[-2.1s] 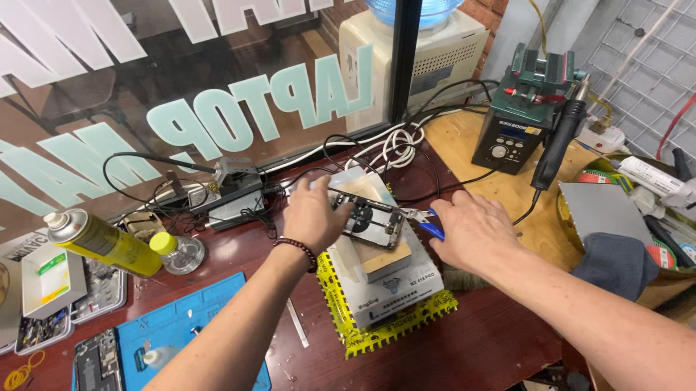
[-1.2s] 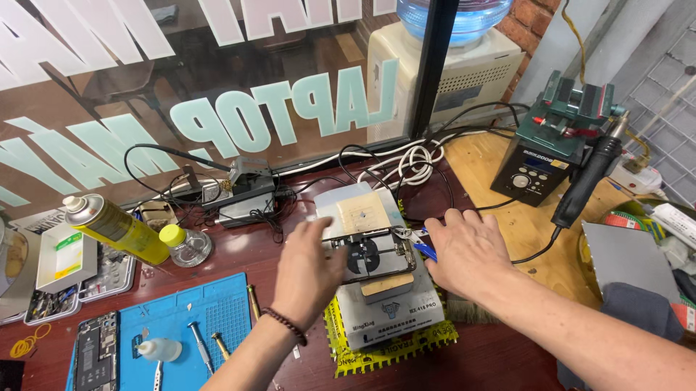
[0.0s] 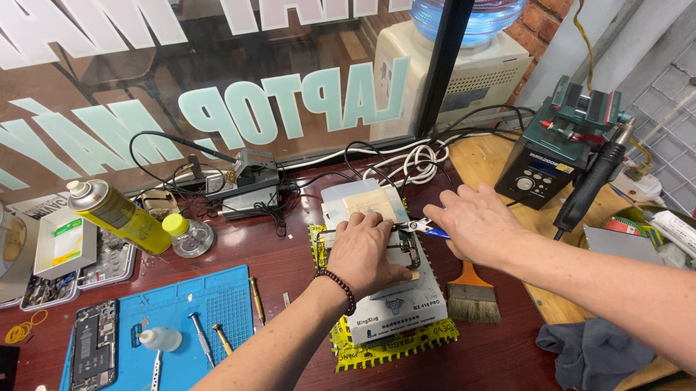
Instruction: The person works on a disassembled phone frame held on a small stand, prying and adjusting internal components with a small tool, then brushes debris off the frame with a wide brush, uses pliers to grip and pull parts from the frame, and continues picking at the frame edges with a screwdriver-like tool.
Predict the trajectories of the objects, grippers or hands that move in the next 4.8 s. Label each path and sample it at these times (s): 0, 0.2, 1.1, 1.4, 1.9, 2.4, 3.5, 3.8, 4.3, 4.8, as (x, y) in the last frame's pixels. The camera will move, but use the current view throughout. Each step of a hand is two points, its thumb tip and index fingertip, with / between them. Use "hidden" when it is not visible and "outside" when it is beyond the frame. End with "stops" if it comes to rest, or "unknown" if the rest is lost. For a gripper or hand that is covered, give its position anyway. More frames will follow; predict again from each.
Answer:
blue-handled pliers: (437, 228) (436, 228) (434, 220) (436, 227) (432, 237) (442, 238) (434, 232) (430, 214) (435, 227) (430, 214)
right hand: (454, 238)/(428, 213) (456, 236)/(430, 213) (454, 234)/(436, 219) (451, 243)/(434, 215) (442, 253)/(442, 246) (430, 253)/(437, 255) (444, 248)/(433, 219) (442, 210)/(418, 202) (442, 249)/(448, 239) (442, 215)/(430, 204)

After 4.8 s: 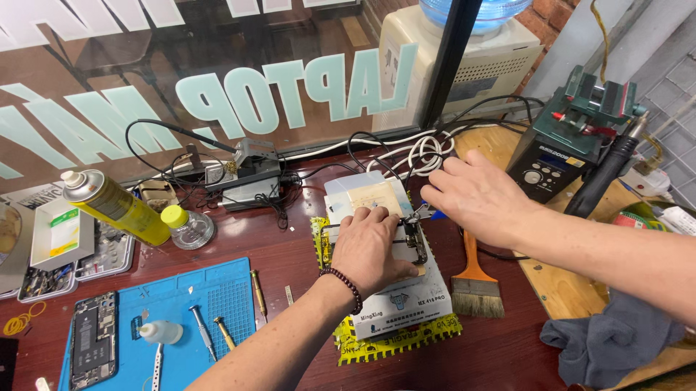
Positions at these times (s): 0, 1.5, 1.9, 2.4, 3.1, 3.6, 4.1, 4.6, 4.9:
disassembled phone frame: (374, 244) (373, 244) (375, 246) (379, 251) (375, 240) (377, 238) (380, 251) (381, 255) (383, 257)
blue-handled pliers: (437, 209) (467, 187) (472, 221) (447, 239) (429, 213) (429, 206) (428, 210) (431, 218) (441, 225)
left hand: (416, 276)/(396, 222) (417, 276)/(396, 222) (419, 274)/(393, 206) (390, 226)/(390, 220) (381, 204)/(373, 200) (385, 205)/(375, 199) (383, 218)/(377, 212) (388, 216)/(380, 213) (390, 217)/(382, 213)
right hand: (449, 210)/(437, 199) (461, 205)/(466, 192) (462, 245)/(473, 218) (441, 260)/(453, 225) (423, 231)/(434, 190) (426, 221)/(434, 187) (435, 220)/(437, 202) (421, 235)/(429, 232) (421, 223)/(427, 235)

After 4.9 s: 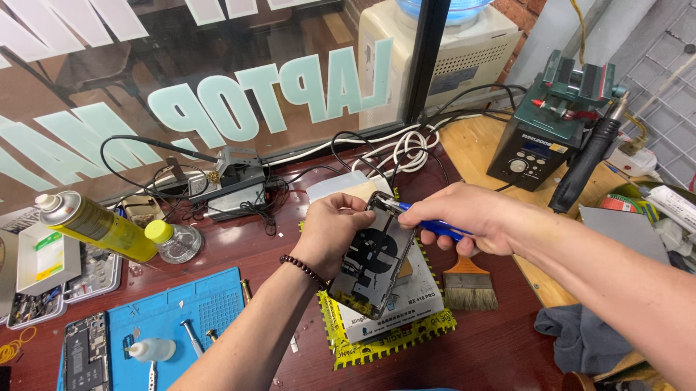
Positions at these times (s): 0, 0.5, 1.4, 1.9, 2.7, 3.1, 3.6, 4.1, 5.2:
disassembled phone frame: (370, 256) (375, 259) (382, 254) (384, 198) (370, 212) (374, 212) (372, 225) stops
blue-handled pliers: (424, 220) (456, 188) (451, 215) (453, 221) (448, 217) (443, 223) (420, 211) (401, 200) (416, 224)
left hand: (373, 215)/(365, 212) (377, 218)/(370, 214) (394, 216)/(390, 216) (353, 219)/(363, 232) (345, 210)/(359, 210) (349, 208)/(363, 208) (352, 217)/(347, 221) (384, 255)/(381, 235) (380, 228)/(372, 221)
right hand: (403, 220)/(411, 231) (446, 188)/(427, 194) (431, 213)/(416, 213) (437, 213)/(424, 214) (431, 223)/(421, 222) (422, 232)/(413, 226) (408, 227)/(400, 213) (393, 216)/(394, 209) (400, 247)/(401, 237)

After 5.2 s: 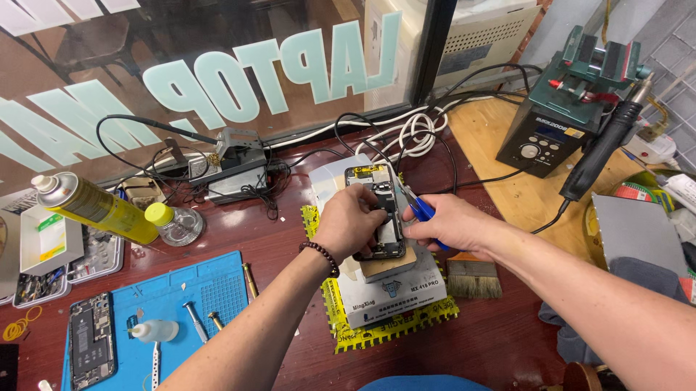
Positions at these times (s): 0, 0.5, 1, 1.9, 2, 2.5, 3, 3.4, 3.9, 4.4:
disassembled phone frame: (375, 212) (375, 210) (375, 210) (367, 197) (367, 197) (369, 194) (371, 192) (368, 195) (361, 202) (358, 211)
blue-handled pliers: (422, 210) (426, 213) (421, 222) (442, 239) (439, 240) (434, 234) (424, 229) (430, 236) (428, 241) (436, 244)
left hand: (385, 214)/(376, 206) (339, 219)/(332, 222) (357, 237)/(351, 239) (361, 219)/(355, 215) (363, 218)/(356, 213) (365, 216)/(359, 208) (369, 215)/(363, 208) (361, 218)/(354, 211) (351, 226)/(345, 220) (369, 240)/(364, 236)
right hand: (405, 233)/(406, 223) (409, 239)/(412, 231) (403, 248)/(409, 237) (451, 256)/(436, 214) (450, 256)/(431, 216) (444, 249)/(428, 216) (442, 233)/(441, 226) (438, 240)/(437, 236) (434, 259)/(428, 254) (444, 260)/(449, 238)

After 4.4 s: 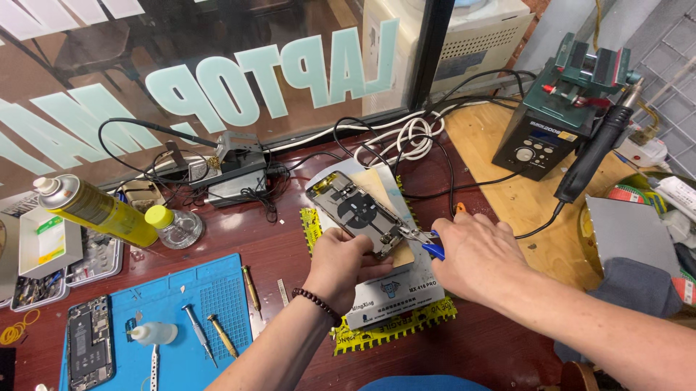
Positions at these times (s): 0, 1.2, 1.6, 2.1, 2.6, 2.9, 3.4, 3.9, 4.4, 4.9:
disassembled phone frame: (357, 213) (351, 218) (351, 219) (356, 220) (365, 196) (366, 192) (366, 182) (369, 179) (369, 179) (355, 196)
blue-handled pliers: (434, 244) (424, 229) (423, 229) (459, 201) (460, 184) (457, 186) (455, 188) (453, 187) (452, 187) (459, 200)
left hand: (368, 241)/(363, 238) (382, 240)/(380, 227) (384, 245)/(384, 233) (380, 252)/(381, 238) (384, 232)/(395, 216) (388, 233)/(401, 211) (395, 225)/(391, 209) (398, 222)/(401, 205) (401, 223)/(402, 203) (366, 229)/(371, 218)
right hand: (442, 260)/(447, 239) (433, 242)/(437, 221) (439, 238)/(434, 230) (447, 213)/(433, 207) (442, 191)/(428, 184) (440, 192)/(424, 185) (432, 193)/(423, 184) (437, 189)/(423, 173) (434, 188)/(424, 179) (445, 203)/(428, 195)

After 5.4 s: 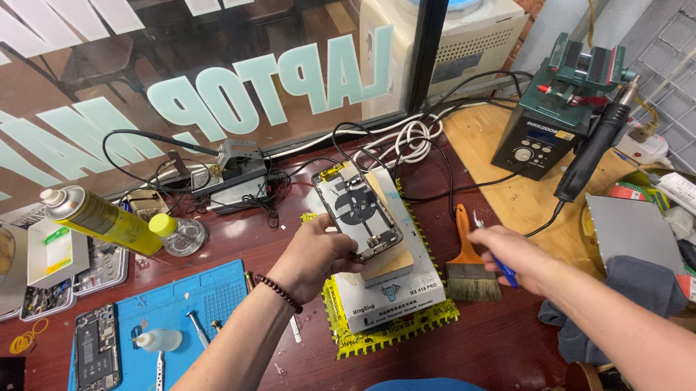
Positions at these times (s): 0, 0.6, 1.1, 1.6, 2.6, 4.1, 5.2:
left hand: (354, 245)/(358, 224) (355, 242)/(357, 223) (372, 232)/(359, 215) (393, 249)/(379, 231) (382, 235)/(374, 230) (389, 239)/(379, 241) (392, 239)/(380, 240)
right hand: (472, 239)/(481, 241) (479, 257)/(505, 238) (393, 196)/(380, 187) (385, 197)/(380, 194) (395, 231)/(394, 228) (400, 248)/(397, 234) (399, 247)/(397, 235)

